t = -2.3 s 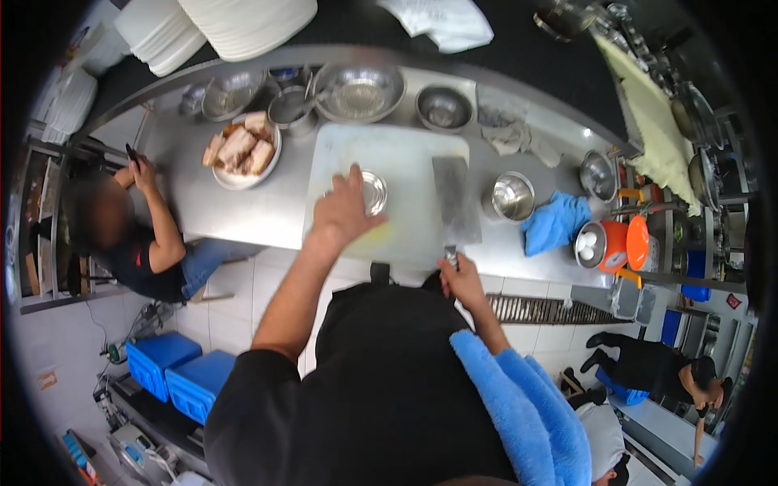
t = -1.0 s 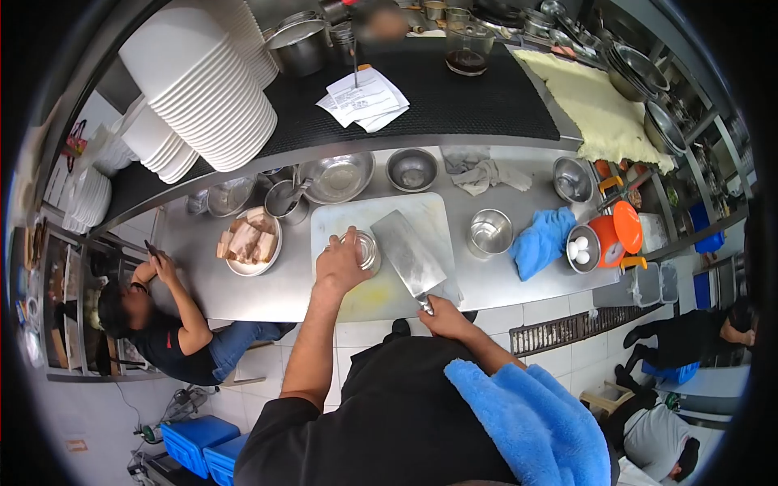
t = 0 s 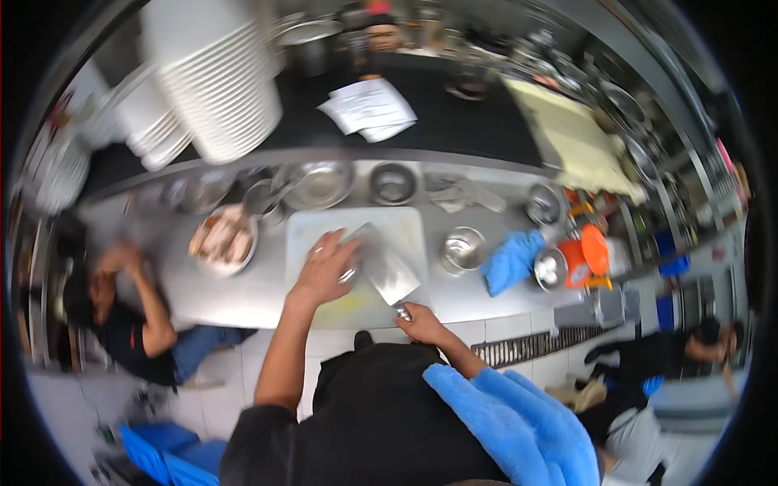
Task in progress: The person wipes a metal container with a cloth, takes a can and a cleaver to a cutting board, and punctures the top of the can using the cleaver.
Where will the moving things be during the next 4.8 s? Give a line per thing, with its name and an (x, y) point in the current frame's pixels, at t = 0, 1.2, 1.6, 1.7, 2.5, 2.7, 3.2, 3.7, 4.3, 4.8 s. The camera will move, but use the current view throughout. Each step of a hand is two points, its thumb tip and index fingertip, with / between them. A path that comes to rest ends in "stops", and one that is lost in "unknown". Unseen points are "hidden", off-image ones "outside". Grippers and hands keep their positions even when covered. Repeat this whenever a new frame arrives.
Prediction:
tin can with green label: (348, 267) hidden (346, 286) (331, 276) (361, 284) stops
steel cleaver: (383, 267) hidden (418, 268) (409, 264) (409, 254) (399, 241) (370, 232) (368, 233) (373, 230) (360, 241)

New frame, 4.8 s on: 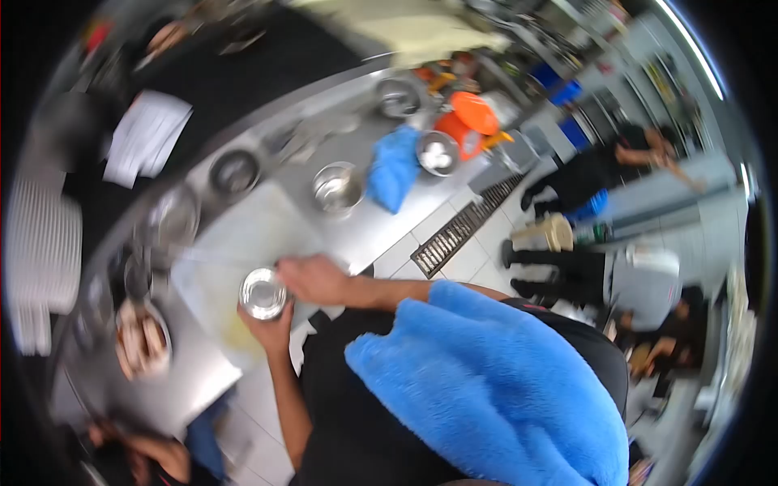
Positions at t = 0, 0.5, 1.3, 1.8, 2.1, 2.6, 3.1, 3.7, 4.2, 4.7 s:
steel cleaver: (231, 258) (228, 249) (241, 241) (237, 222) (228, 224) (225, 221) stops
right hand: (282, 278)/(286, 271) (283, 276)/(289, 268) (284, 269)/(289, 261) (280, 259)/(286, 246) (274, 249)/(279, 236) (273, 241)/(275, 228) (272, 241)/(276, 225) stops

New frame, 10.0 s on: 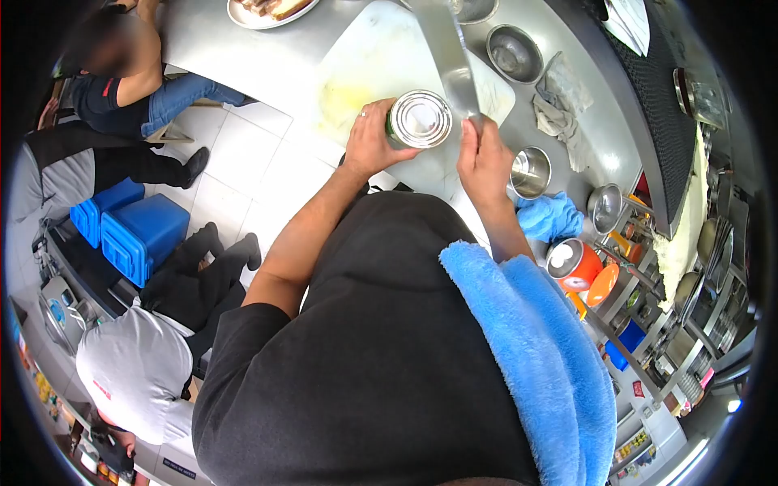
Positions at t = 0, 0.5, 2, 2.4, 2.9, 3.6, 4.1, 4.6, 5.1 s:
steel cleaver: (449, 61) (442, 57) (439, 56) (437, 57) (493, 65) (471, 61) (471, 62) (449, 62) (449, 62)
left hand: (415, 148)/(395, 101) (414, 147)/(396, 100) (429, 149)/(409, 90) (427, 149)/(411, 94) (425, 153)/(410, 92) (429, 155)/(404, 93) stops
right hand: (463, 124)/(472, 117) (462, 123)/(469, 117) (464, 122)/(471, 116) (463, 123)/(469, 117) (479, 120)/(479, 124) (476, 125)/(480, 131) (468, 128)/(474, 133) (464, 128)/(470, 132) (465, 125)/(471, 126)

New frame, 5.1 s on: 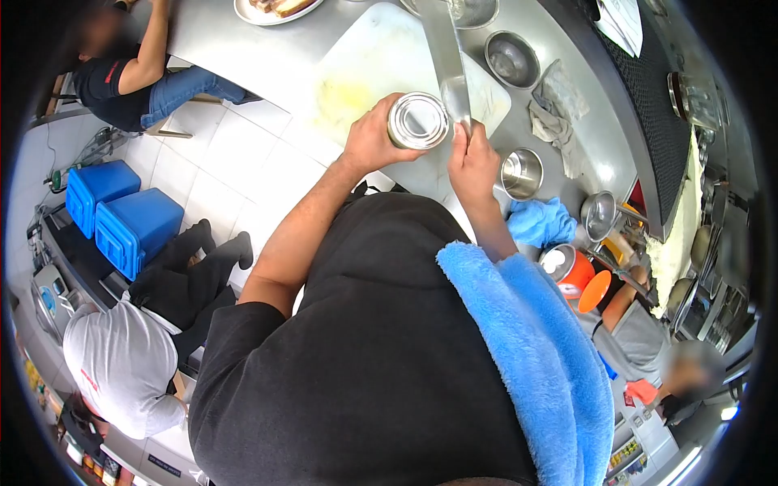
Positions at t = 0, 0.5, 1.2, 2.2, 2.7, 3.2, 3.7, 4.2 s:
steel cleaver: (446, 63) (447, 64) (463, 62) (463, 62) (442, 66) (490, 87) (501, 73) (466, 64)
right hand: (460, 125)/(466, 126) (459, 125)/(465, 129) (464, 127)/(469, 124) (466, 127)/(472, 123) (458, 131)/(462, 131) (478, 127)/(475, 135) (484, 126)/(479, 135) (467, 128)/(471, 133)

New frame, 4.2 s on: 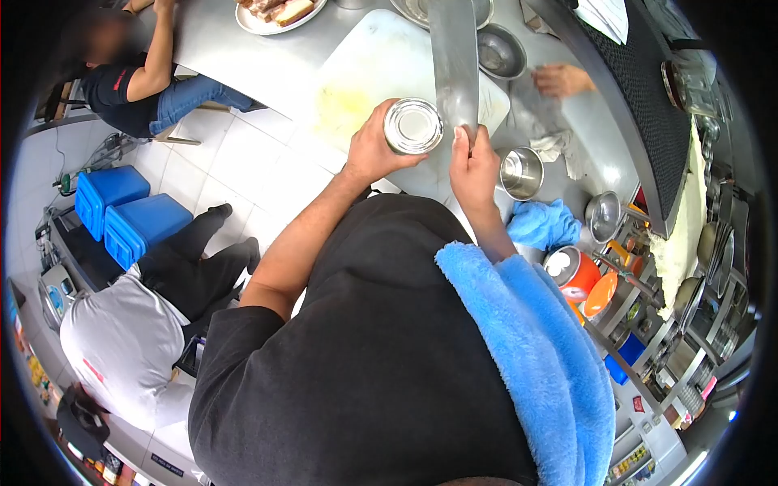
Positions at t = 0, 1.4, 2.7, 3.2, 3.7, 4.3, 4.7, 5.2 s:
steel cleaver: (455, 67) (446, 61) (455, 70) (459, 63) (470, 71) (476, 83) (454, 64) (445, 63)

